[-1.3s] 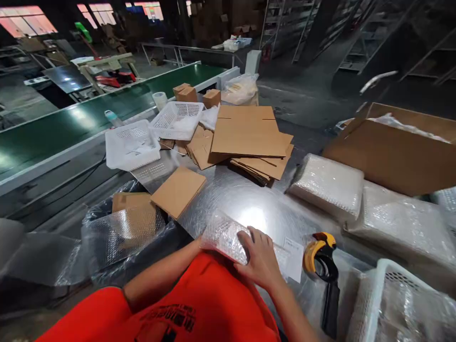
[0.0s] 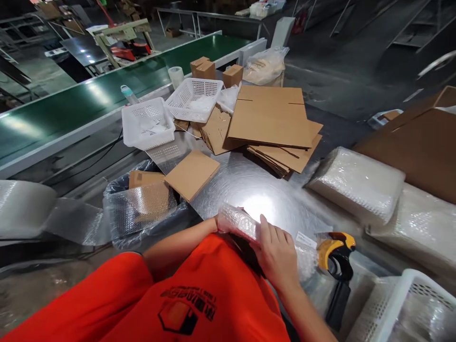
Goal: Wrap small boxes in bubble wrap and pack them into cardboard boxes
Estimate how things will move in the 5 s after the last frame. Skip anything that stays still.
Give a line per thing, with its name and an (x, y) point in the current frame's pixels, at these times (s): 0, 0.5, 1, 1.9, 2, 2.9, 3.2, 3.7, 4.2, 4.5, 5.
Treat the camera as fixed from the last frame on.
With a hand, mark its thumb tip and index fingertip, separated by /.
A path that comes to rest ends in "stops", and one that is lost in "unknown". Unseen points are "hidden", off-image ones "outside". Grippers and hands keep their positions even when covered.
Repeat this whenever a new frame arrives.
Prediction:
small cardboard box: (244, 245) (243, 244) (243, 246) (257, 245) (259, 241) (258, 246) (257, 247) (259, 246) (258, 247) (253, 249) (253, 250)
bubble-wrapped small box: (249, 229) (250, 233) (250, 233) (246, 237) (247, 235) (244, 235) (256, 247) (254, 241) (251, 242) (254, 248) (251, 248)
left hand: (237, 209)/(242, 222) (243, 210)/(241, 223) (242, 214)/(246, 222) (241, 210)/(247, 213) (241, 210)/(247, 213) (243, 213)/(245, 216) (241, 215)/(245, 215) (243, 215)/(245, 216) (245, 216)/(246, 217) (241, 226)/(245, 216) (244, 240)/(246, 231)
right hand: (257, 237)/(258, 219) (257, 246)/(260, 237) (255, 244)/(259, 236) (262, 247)/(252, 232) (260, 246)/(251, 232) (249, 238)/(242, 226) (243, 233)/(238, 221) (260, 254)/(262, 253) (268, 261)/(260, 247) (274, 261)/(277, 247) (267, 254)/(270, 253)

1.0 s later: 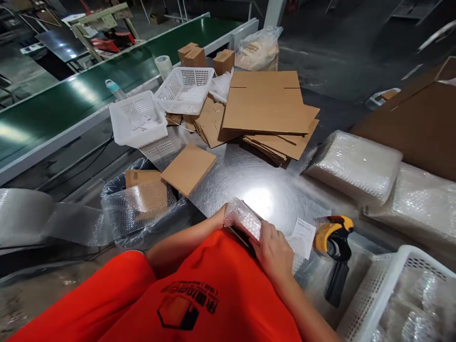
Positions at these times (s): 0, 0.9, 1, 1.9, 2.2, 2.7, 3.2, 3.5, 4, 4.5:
small cardboard box: (244, 236) (257, 234) (259, 230) (259, 234) (258, 236) (259, 234) (258, 235) stops
bubble-wrapped small box: (249, 223) (246, 226) (247, 225) (244, 225) (256, 236) (254, 230) (251, 231) (255, 237) (251, 237) hidden
left hand: (241, 205)/(246, 212) (240, 201)/(246, 204) (240, 201)/(246, 204) (242, 204)/(244, 207) (240, 206)/(244, 206) (242, 206)/(244, 207) (244, 206)/(245, 207) (240, 217)/(244, 207) (244, 230)/(246, 221) (246, 225)/(246, 218)
right hand: (255, 233)/(259, 225) (262, 235)/(252, 222) (260, 235)/(251, 222) (249, 228)/(242, 216) (243, 223)/(237, 212) (261, 242)/(262, 241) (268, 248)/(260, 235) (275, 247)/(277, 234) (267, 241)/(270, 240) (268, 240)/(271, 233)

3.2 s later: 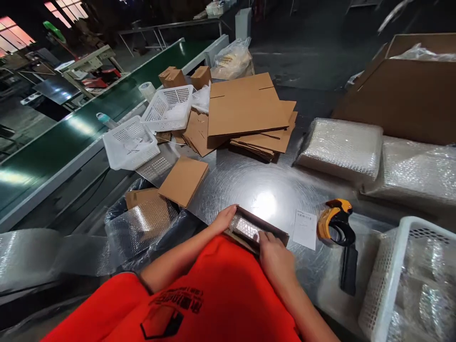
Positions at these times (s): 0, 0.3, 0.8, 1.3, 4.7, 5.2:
yellow tape dispenser: (336, 221) (336, 221) (336, 221) (336, 221) hidden (265, 234)
small cardboard box: (256, 233) (253, 236) (253, 237) (255, 234) (244, 222) (240, 224)
left hand: (237, 206)/(241, 207) (235, 217)/(240, 207) (243, 230)/(244, 221) (244, 225)/(244, 218) (234, 213)/(235, 215) (233, 234)/(235, 207)
right hand: (268, 244)/(260, 232) (275, 242)/(277, 229) (267, 237)/(271, 236) (268, 236)/(270, 228) unknown

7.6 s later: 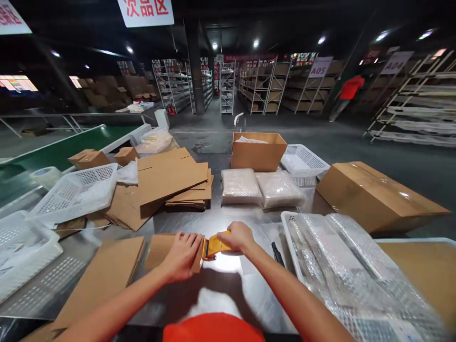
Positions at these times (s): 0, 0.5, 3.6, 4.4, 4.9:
yellow tape dispenser: (217, 245) (216, 228) hidden hidden (259, 224)
small cardboard box: (171, 253) (192, 257) hidden hidden (217, 222)
left hand: (194, 269)/(204, 240) (208, 270)/(204, 231) unknown

